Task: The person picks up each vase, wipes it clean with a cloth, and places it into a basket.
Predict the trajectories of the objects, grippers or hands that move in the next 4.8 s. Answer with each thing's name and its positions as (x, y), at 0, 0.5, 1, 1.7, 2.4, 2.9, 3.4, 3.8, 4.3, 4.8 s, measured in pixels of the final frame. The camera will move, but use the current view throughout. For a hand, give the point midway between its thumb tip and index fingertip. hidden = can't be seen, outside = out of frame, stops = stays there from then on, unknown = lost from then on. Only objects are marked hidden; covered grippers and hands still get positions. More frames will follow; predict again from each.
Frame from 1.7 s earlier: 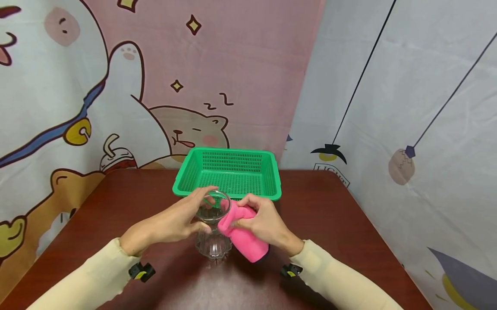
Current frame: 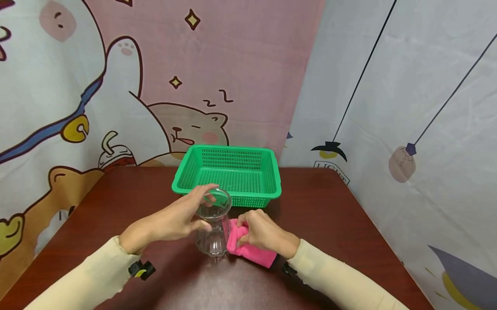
pink cloth: (249, 246) (250, 248) (250, 248) (247, 242) (244, 234) (243, 227) (240, 228) (237, 228) (241, 232) (245, 234)
right hand: (243, 240) (244, 241) (243, 239) (238, 231) (235, 215) (238, 207) (235, 208) (233, 207) (233, 215) (235, 225)

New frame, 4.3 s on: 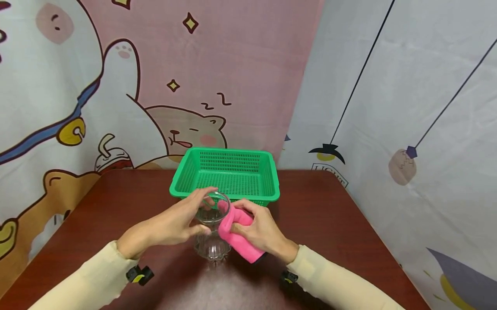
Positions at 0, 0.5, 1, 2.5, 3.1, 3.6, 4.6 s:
pink cloth: (240, 235) (243, 237) (246, 243) (248, 247) (247, 246) (245, 239) (244, 227)
right hand: (232, 218) (233, 228) (238, 234) (242, 239) (239, 238) (235, 230) (236, 213)

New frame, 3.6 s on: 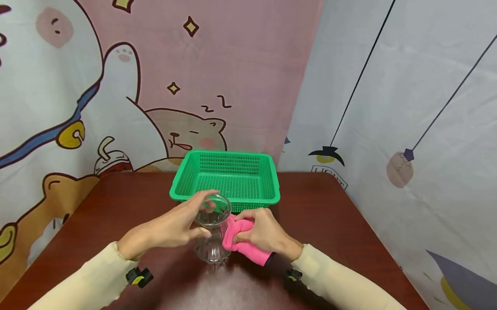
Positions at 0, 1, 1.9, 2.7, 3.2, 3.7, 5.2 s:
pink cloth: (245, 242) (245, 230) (244, 231) (244, 240) (247, 247) (247, 250) (246, 244)
right hand: (236, 232) (237, 215) (233, 219) (235, 232) (239, 241) (242, 244) (236, 234)

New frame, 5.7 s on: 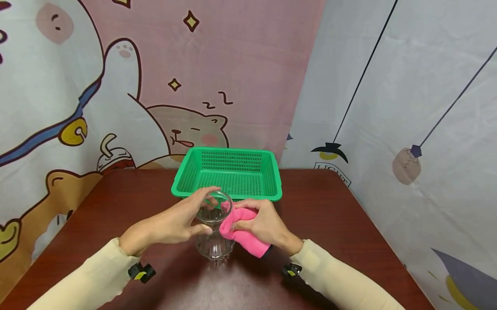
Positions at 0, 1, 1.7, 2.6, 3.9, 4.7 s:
pink cloth: (245, 232) (246, 223) (246, 222) (247, 223) (257, 220) (247, 226)
right hand: (234, 218) (239, 208) (239, 208) (241, 208) (252, 204) (238, 213)

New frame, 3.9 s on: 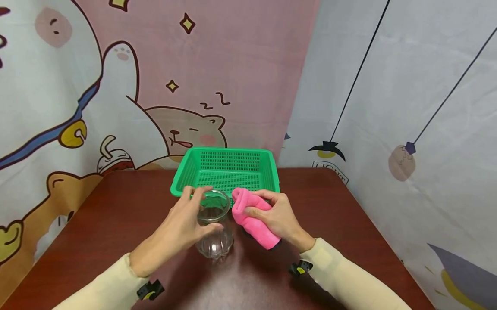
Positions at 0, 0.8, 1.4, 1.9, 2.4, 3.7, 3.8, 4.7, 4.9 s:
pink cloth: (255, 219) (244, 225) (241, 229) (243, 232) (245, 238) (246, 246) (246, 246) (242, 235) (240, 231)
right hand: (250, 203) (236, 212) (232, 215) (233, 224) (236, 231) (243, 243) (243, 243) (233, 219) (231, 215)

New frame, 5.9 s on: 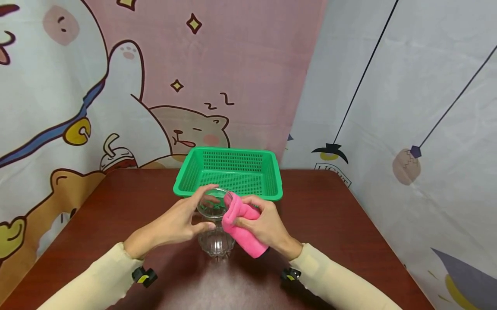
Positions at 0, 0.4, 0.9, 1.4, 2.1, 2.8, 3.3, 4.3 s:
pink cloth: (244, 226) (244, 233) (249, 241) (250, 249) (250, 249) (249, 247) (247, 239) (246, 226)
right hand: (238, 212) (236, 220) (239, 233) (244, 241) (243, 240) (241, 239) (238, 228) (237, 211)

